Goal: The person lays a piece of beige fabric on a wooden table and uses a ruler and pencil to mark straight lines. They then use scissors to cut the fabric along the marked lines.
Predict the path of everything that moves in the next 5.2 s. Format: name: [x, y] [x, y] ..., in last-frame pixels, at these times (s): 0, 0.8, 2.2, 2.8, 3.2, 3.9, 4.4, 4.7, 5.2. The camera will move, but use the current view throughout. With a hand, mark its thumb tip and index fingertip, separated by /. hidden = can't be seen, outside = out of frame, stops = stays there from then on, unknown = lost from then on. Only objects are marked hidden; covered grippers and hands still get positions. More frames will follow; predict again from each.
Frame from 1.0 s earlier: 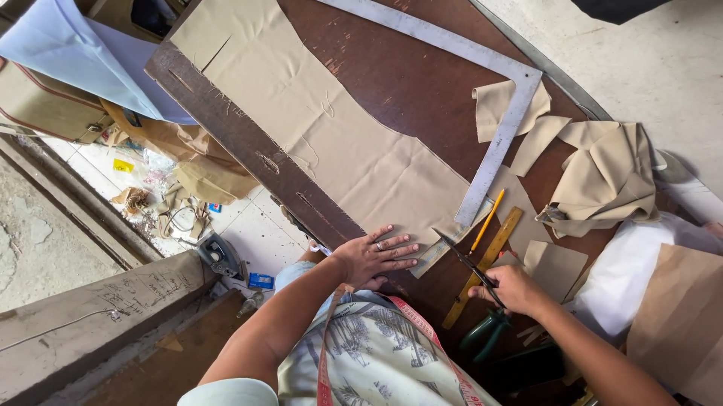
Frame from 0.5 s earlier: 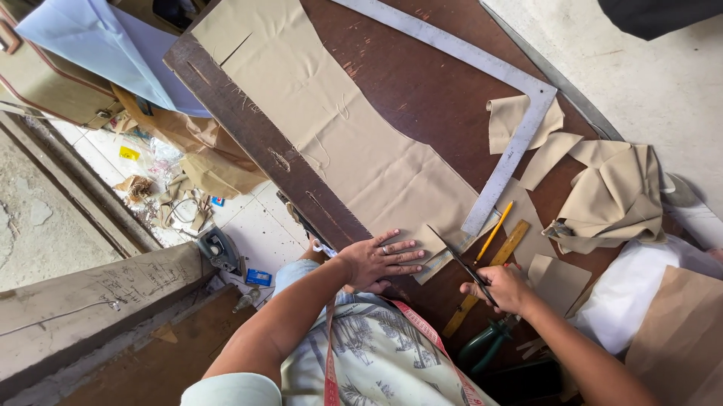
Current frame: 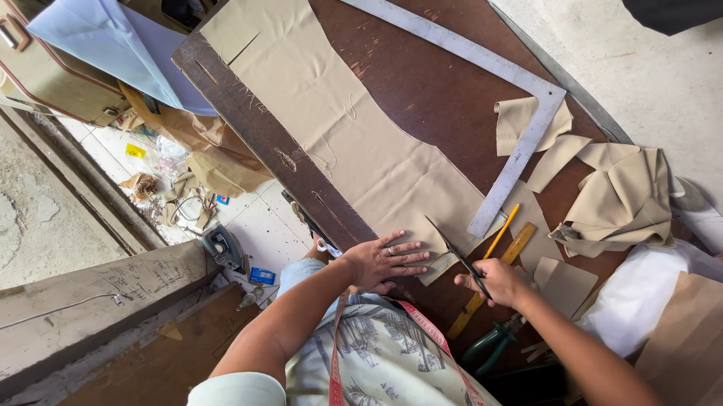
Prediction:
black-handled scissors: [461, 258] [443, 240] [400, 188] [383, 170] [372, 157] [363, 149] [347, 133] [335, 118] [325, 103]
left hand: [393, 285]/[429, 270] [391, 285]/[427, 269] [390, 290]/[425, 268] [391, 290]/[426, 276] [403, 285]/[431, 276] [335, 145]/[315, 119] stops
right hand: [452, 279]/[478, 292] [430, 255]/[457, 269] [391, 204]/[413, 215] [393, 194]/[399, 196] [377, 181]/[387, 181] [354, 167]/[374, 177] [338, 152]/[360, 162] [327, 135]/[347, 148] [319, 123]/[336, 133]

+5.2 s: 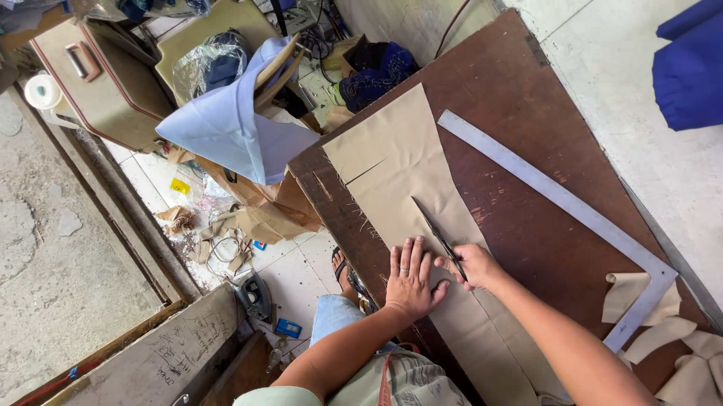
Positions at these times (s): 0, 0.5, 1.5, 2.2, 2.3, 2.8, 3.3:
black-handled scissors: [442, 240] [432, 225] [413, 197] outside outside outside hidden
beige fabric strip: [438, 288] [438, 288] [438, 288] [464, 330] [477, 349] [476, 352] [428, 297]
left hand: [447, 283]/[430, 254] [447, 283]/[431, 247] [445, 281]/[427, 249] [421, 255]/[415, 255] [475, 326]/[476, 321] [449, 314]/[443, 286] [414, 302]/[417, 302]
right hand: [436, 262]/[451, 273] [421, 243]/[441, 256] [405, 217]/[411, 225] outside outside outside [427, 321]/[437, 315]

